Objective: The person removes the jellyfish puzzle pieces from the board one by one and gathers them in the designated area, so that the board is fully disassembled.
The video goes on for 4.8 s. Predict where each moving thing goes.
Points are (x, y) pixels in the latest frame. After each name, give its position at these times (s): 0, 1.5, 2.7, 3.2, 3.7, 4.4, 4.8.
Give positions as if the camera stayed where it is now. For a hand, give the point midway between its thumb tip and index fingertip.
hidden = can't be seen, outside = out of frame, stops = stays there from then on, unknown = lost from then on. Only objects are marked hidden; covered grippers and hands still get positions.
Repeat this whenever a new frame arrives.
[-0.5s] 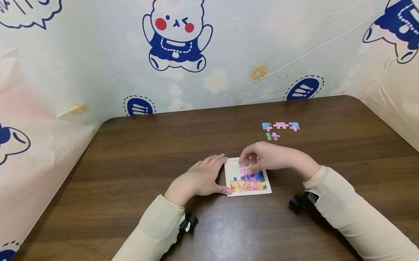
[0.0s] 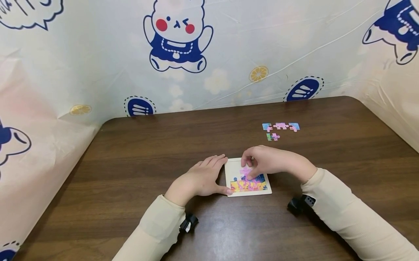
pink and purple center puzzle piece: (246, 174) (248, 171) (261, 147) (270, 134) (280, 130) (286, 135) (286, 136)
right hand: (240, 174) (242, 170) (252, 144) (264, 128) (276, 126) (282, 131) (282, 132)

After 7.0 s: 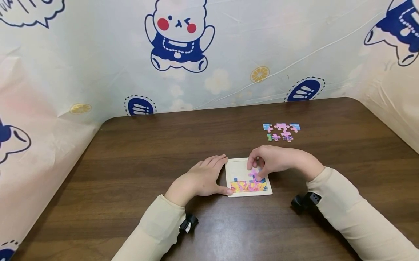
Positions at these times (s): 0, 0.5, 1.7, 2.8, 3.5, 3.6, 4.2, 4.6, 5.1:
pink and blue edge puzzle piece: (256, 175) (255, 174) (257, 173) (278, 145) (295, 132) (295, 132) (300, 134) stops
right hand: (247, 176) (247, 175) (249, 175) (269, 146) (286, 132) (287, 132) (293, 134) stops

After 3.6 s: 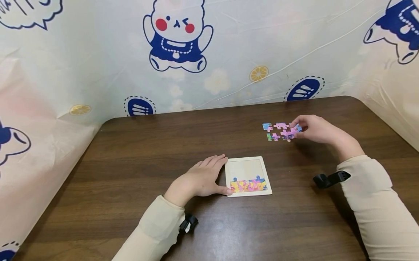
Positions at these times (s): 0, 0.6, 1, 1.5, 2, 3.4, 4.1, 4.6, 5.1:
right hand: (287, 131) (292, 133) (292, 134) (293, 134) (278, 132) (230, 171) (231, 184) stops

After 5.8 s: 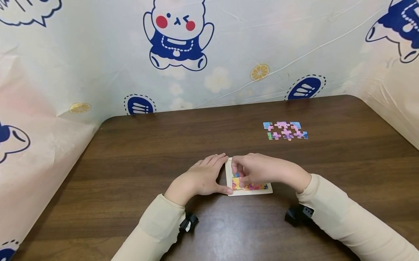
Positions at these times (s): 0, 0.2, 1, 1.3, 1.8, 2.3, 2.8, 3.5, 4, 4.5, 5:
yellow corner puzzle piece with blue tab: (237, 183) (237, 183) (251, 164) (261, 151) (270, 143) (276, 145) stops
right hand: (233, 181) (233, 181) (245, 160) (256, 148) (266, 139) (271, 142) (271, 142) (264, 142) (250, 148) (243, 172) (242, 184)

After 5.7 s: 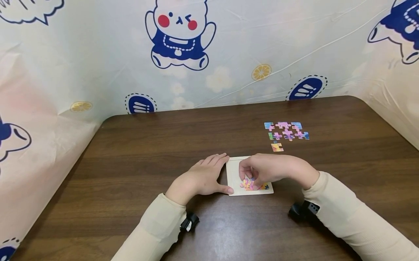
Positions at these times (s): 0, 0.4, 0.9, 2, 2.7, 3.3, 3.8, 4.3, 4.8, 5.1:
pink and yellow edge puzzle piece: (249, 184) (249, 183) (251, 175) (276, 150) (291, 144) stops
right hand: (245, 185) (245, 183) (246, 172) (270, 149) (285, 142) (287, 143) (287, 143) (286, 142) (274, 137) (266, 145)

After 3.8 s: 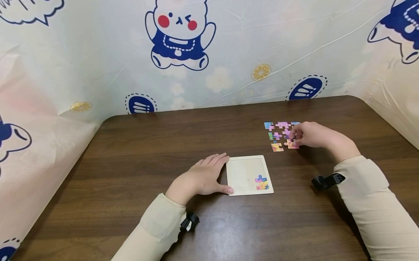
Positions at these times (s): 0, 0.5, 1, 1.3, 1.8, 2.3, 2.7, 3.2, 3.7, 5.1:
right hand: (287, 143) (286, 141) (274, 137) (266, 145) (253, 164) (251, 181) (254, 184) (255, 185) (254, 185) (252, 182)

